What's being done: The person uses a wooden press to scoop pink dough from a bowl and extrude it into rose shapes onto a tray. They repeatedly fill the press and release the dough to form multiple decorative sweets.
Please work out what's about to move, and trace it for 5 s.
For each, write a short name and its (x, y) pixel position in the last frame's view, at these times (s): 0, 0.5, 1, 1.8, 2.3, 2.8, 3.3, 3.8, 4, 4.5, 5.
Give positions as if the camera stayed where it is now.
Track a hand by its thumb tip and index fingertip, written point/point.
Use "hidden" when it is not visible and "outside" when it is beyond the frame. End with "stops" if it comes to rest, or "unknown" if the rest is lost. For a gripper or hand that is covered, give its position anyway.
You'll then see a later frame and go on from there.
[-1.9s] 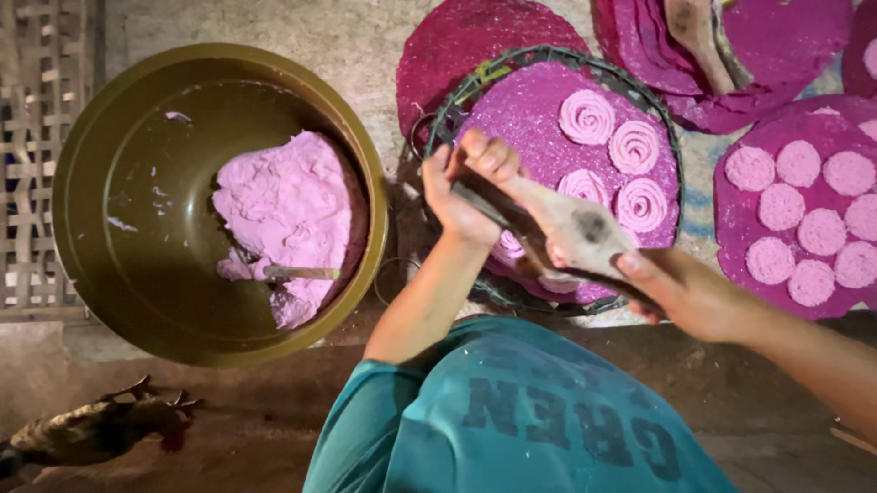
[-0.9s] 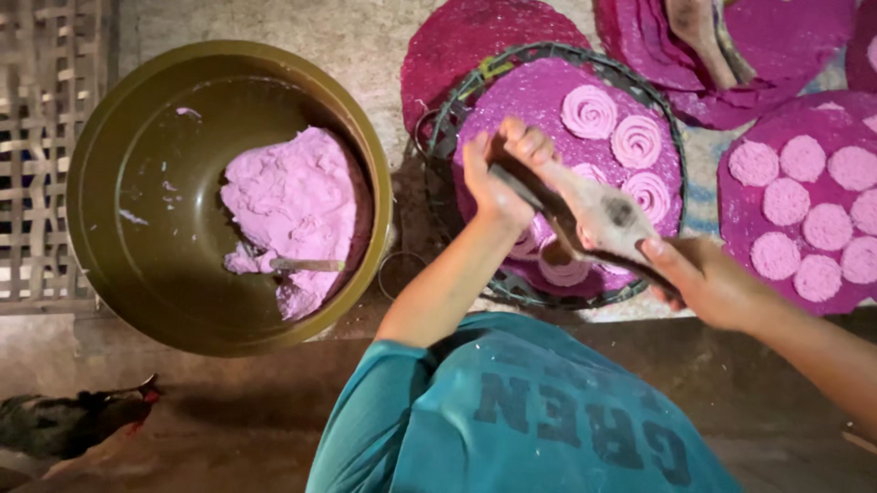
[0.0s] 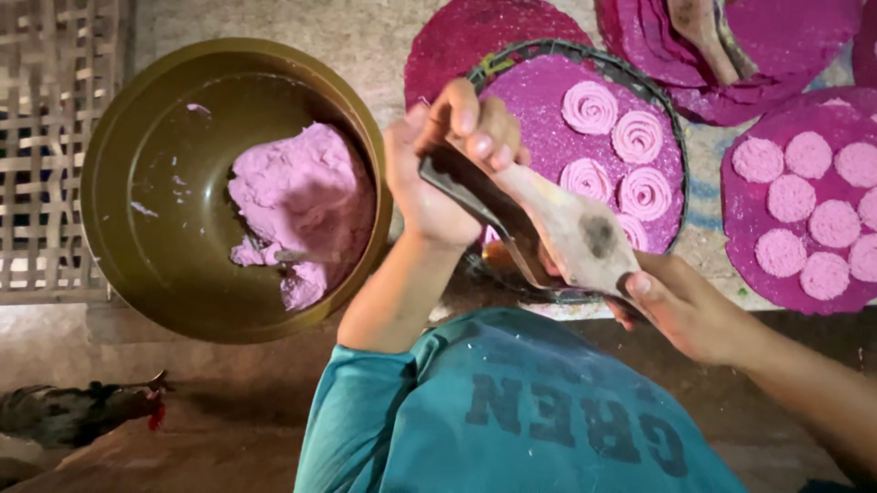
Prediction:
wooden dough press: (565, 236) (570, 220) (626, 217) (715, 242) (726, 246) (722, 236) (691, 222) (723, 236) (697, 231) (574, 323) (417, 422)
left hand: (412, 106)/(460, 141) (487, 257)/(499, 220) (485, 247)/(481, 239) (538, 238)/(532, 233) (529, 223)/(525, 219) (360, 162)/(368, 156) (440, 231)/(460, 196) (498, 244)/(515, 227) (499, 222)/(526, 191) (552, 342)/(562, 294) (368, 408)/(369, 341)
right hand: (636, 274)/(606, 299) (641, 262)/(601, 293) (692, 268)/(618, 261) (764, 306)/(679, 267) (771, 308)/(681, 268) (760, 309)/(673, 264) (732, 292)/(649, 256) (757, 311)/(667, 282) (730, 291)/(651, 279) (646, 336)/(635, 246) (519, 435)/(514, 407)

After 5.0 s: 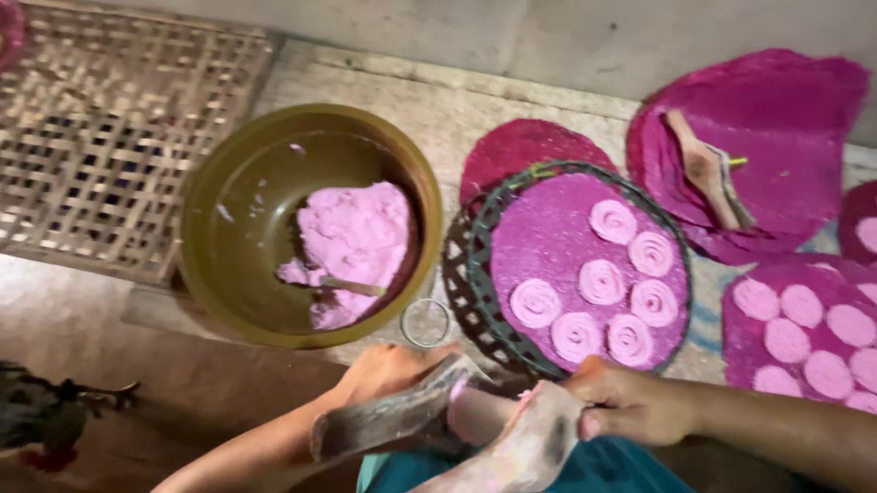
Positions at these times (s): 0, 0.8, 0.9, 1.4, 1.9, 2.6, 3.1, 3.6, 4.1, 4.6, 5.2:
wooden dough press: (486, 422) (240, 194) (229, 192) (206, 191) (193, 185) (265, 252) (262, 243) (264, 236) (223, 168) (212, 145) (468, 277)
small flat wooden spatula: (347, 285) (324, 276) (323, 274) (336, 263) (356, 318) (285, 266) (263, 254) (273, 248) (275, 234) (290, 242) (365, 224)
left hand: (435, 407)/(454, 350) (252, 217)/(241, 194) (245, 213)/(223, 183) (231, 209)/(206, 178) (227, 194)/(188, 165) (264, 280)/(273, 244) (269, 263)/(269, 217) (276, 251)/(273, 211) (237, 190)/(215, 160) (220, 170)/(186, 137) (412, 321)/(435, 284)
right hand: (592, 433)/(576, 431) (332, 280)/(343, 279) (341, 267)/(354, 265) (370, 261)/(347, 256) (368, 319)/(341, 313) (294, 286)/(277, 266) (265, 270)/(255, 246) (275, 263)/(273, 247) (277, 257)/(271, 228) (304, 268)/(298, 244) (527, 277)/(523, 200)

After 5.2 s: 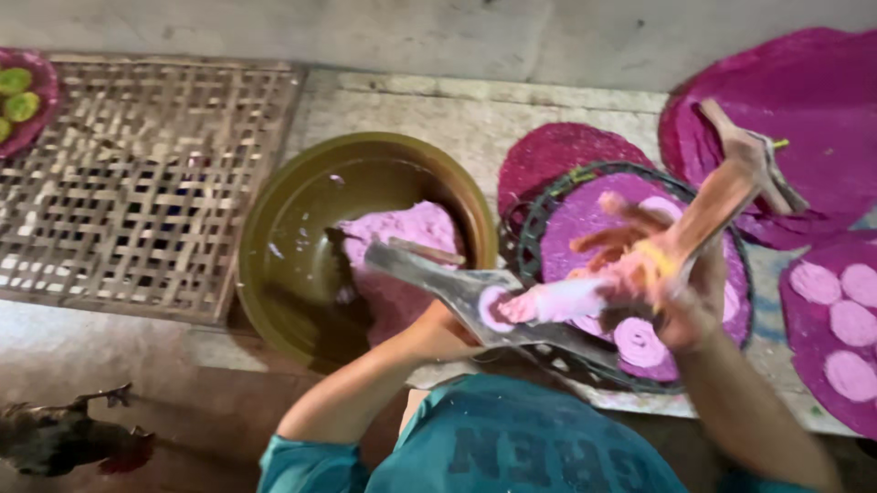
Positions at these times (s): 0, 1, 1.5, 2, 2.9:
wooden dough press: (575, 290) (637, 276) (474, 216) (510, 183) (634, 251)
left hand: (510, 341)/(522, 301) (641, 327)/(596, 207) (404, 143)/(410, 150) (373, 128)/(398, 114) (546, 178)/(575, 176)
right hand: (663, 284)/(638, 210) (701, 361)/(650, 315) (523, 271)/(519, 262) (577, 240)/(544, 234) (680, 281)/(662, 298)

